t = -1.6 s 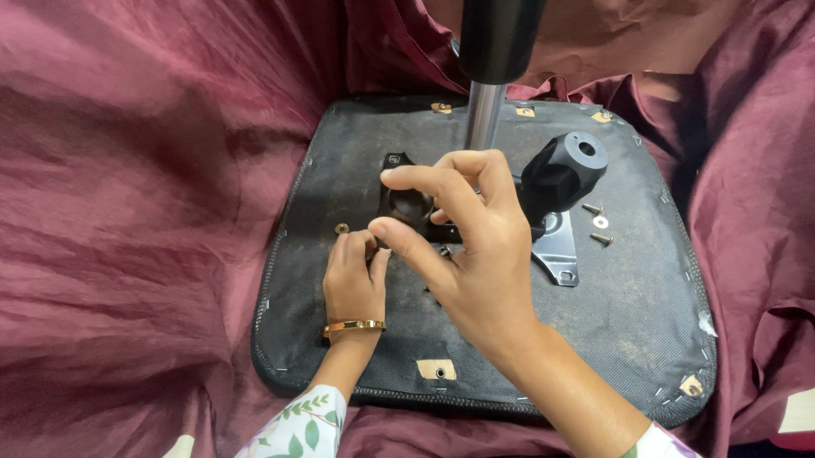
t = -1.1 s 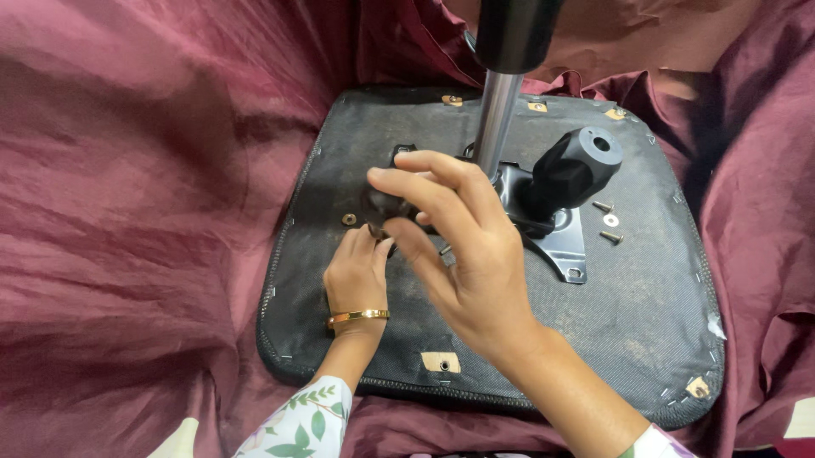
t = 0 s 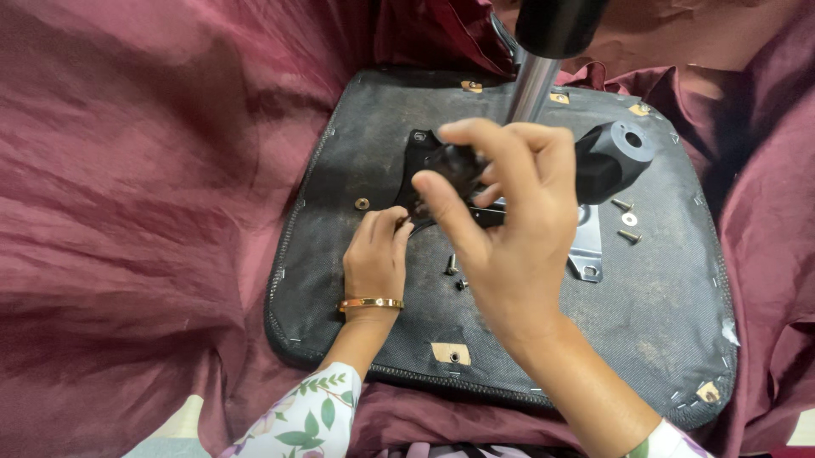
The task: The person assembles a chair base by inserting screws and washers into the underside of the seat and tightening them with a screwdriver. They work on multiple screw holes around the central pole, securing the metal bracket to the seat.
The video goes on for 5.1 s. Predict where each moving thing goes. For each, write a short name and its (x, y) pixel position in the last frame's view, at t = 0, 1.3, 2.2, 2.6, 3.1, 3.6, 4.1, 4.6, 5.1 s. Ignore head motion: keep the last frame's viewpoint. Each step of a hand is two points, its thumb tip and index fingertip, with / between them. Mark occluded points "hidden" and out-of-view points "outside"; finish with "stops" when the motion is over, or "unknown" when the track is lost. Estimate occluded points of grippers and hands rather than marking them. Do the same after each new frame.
black-handled screwdriver: (444, 178) (440, 198) (445, 202) (444, 188) (439, 181) (456, 183) (445, 188) (430, 191) (441, 198)
left hand: (410, 221)/(401, 213) (413, 224)/(405, 215) (410, 226)/(403, 215) (411, 221)/(400, 214) (410, 219)/(404, 197) (408, 220)/(398, 216) stops
right hand: (418, 179)/(454, 132) (473, 211)/(455, 166) (444, 218)/(440, 174) (433, 187)/(447, 134) (453, 197)/(452, 140) (443, 194)/(470, 146) (423, 202)/(454, 147) (430, 205)/(438, 159) (447, 205)/(444, 173)

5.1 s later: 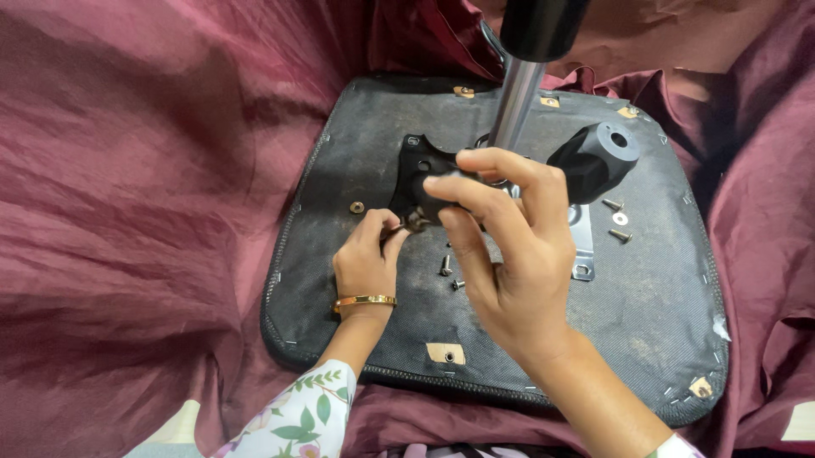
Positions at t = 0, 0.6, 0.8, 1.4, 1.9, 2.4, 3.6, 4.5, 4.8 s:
black-handled screwdriver: (436, 200) (447, 196) (438, 200) (458, 182) (438, 192) (425, 185) (400, 190) (409, 140) (402, 130)
left hand: (405, 227)/(391, 220) (407, 228)/(392, 224) (403, 231)/(391, 224) (409, 225)/(395, 222) (412, 227)/(391, 220) (461, 171)/(445, 161) (438, 182)/(430, 198) (439, 128)/(411, 122) (417, 102)/(420, 106)
right hand: (442, 206)/(439, 175) (428, 198)/(470, 162) (432, 212)/(437, 163) (466, 179)/(489, 140) (420, 196)/(423, 144) (404, 197)/(415, 144) (385, 216)/(389, 160) (402, 158)/(387, 98) (389, 144)/(383, 84)

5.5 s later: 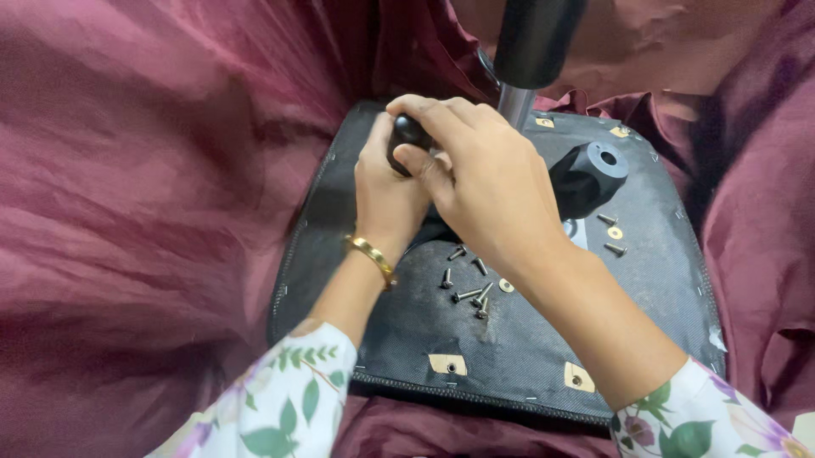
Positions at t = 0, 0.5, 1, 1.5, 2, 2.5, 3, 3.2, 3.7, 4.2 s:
black-handled screwdriver: (406, 149) (405, 139) (399, 155) (410, 158) (384, 159) (380, 156) (386, 156) (370, 163) (378, 168) (391, 171)
left hand: (444, 149)/(416, 135) (433, 131)/(430, 141) (423, 146)/(424, 152) (446, 177)/(442, 141) (422, 142)/(420, 146) (400, 163)/(402, 166) (407, 157)/(402, 141) (396, 135)/(391, 159) (401, 159)/(394, 161) (442, 171)/(416, 175)
right hand: (397, 157)/(397, 108) (389, 152)/(395, 103) (375, 153)/(400, 107) (395, 163)/(408, 114) (361, 172)/(364, 125) (342, 144)/(357, 100) (376, 152)/(356, 100) (352, 168)/(338, 112) (348, 160)/(356, 107) (453, 282)/(466, 224)

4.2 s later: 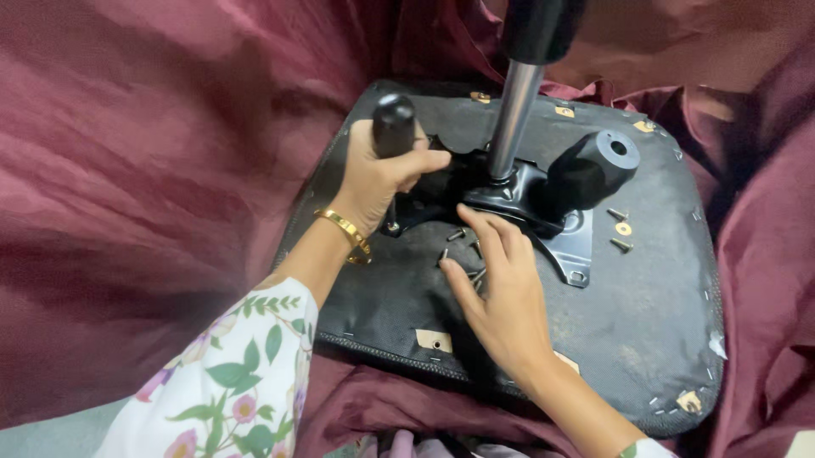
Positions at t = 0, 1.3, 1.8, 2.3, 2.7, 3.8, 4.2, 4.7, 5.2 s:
black-handled screwdriver: (393, 150) (404, 251) (400, 251) stops
left hand: (444, 155)/(418, 156) (455, 252)/(426, 232) (453, 252)/(421, 232) (454, 252)/(420, 241) stops
right hand: (445, 265)/(463, 209) (565, 275)/(597, 256) (571, 282)/(622, 274) (563, 273)/(613, 267) (565, 275)/(580, 273) (564, 278)/(577, 285) (654, 292)/(673, 268) (590, 280)/(618, 260) (586, 280)/(599, 264)

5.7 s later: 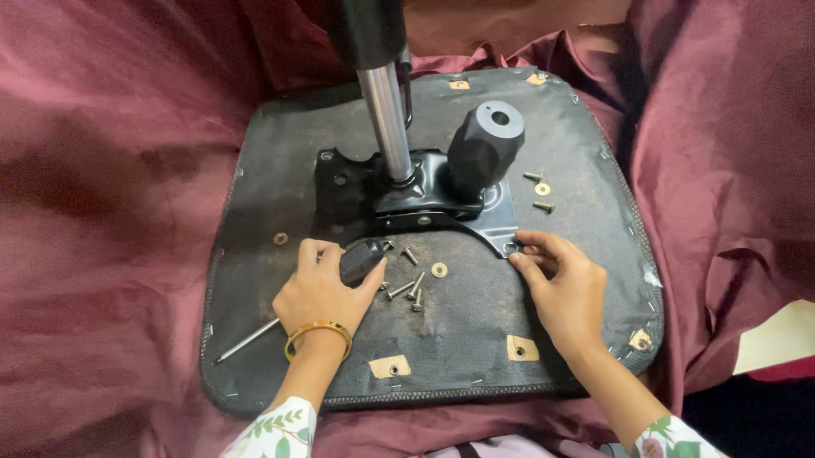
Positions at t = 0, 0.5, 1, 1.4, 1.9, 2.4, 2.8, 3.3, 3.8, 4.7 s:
black-handled screwdriver: (325, 285) (329, 281) (330, 284) (435, 272) (490, 246) (497, 230) (509, 223) (522, 213) (535, 200) (564, 186)
long metal screw: (401, 290) (401, 290) (401, 290) hidden hidden hidden hidden hidden hidden (435, 260)
left hand: (383, 263)/(341, 264) (384, 261)/(343, 257) (385, 262)/(346, 259) (478, 272)/(461, 243) (472, 300)/(428, 238) (449, 307)/(406, 249) (435, 275)/(447, 253) (439, 291)/(430, 267) (426, 286)/(416, 284) (458, 249)/(450, 248)
right hand: (515, 258)/(522, 236) (518, 255)/(525, 241) (516, 259)/(519, 242) (487, 287)/(517, 221) (529, 244)/(538, 230) (551, 229)/(557, 220) (572, 221)/(570, 218) (588, 215)/(575, 219) (607, 209)/(582, 216) (633, 210)/(590, 213)

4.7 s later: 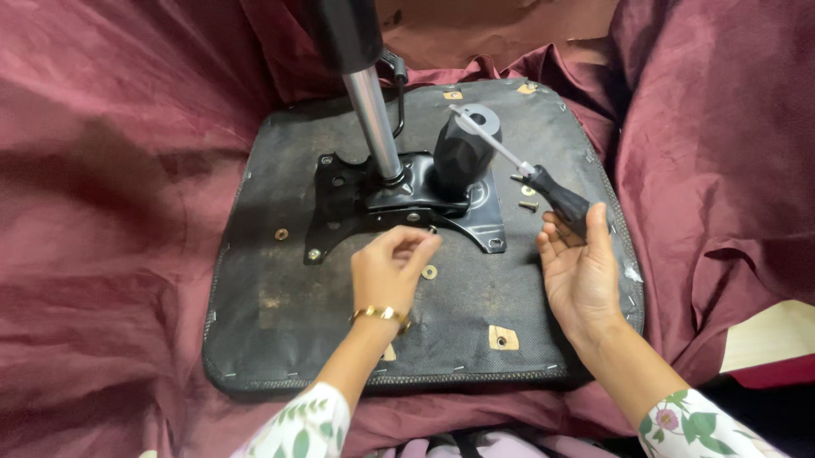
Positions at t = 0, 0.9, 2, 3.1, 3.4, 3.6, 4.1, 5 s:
long metal screw: (416, 252) (493, 233) (490, 241) (493, 235) hidden hidden hidden (503, 235)
left hand: (436, 241)/(429, 240) (501, 219)/(485, 226) (505, 258)/(484, 233) (508, 243)/(487, 236) (510, 238)/(502, 228) (506, 241)/(499, 234) (507, 238)/(510, 226) (513, 239)/(512, 227)

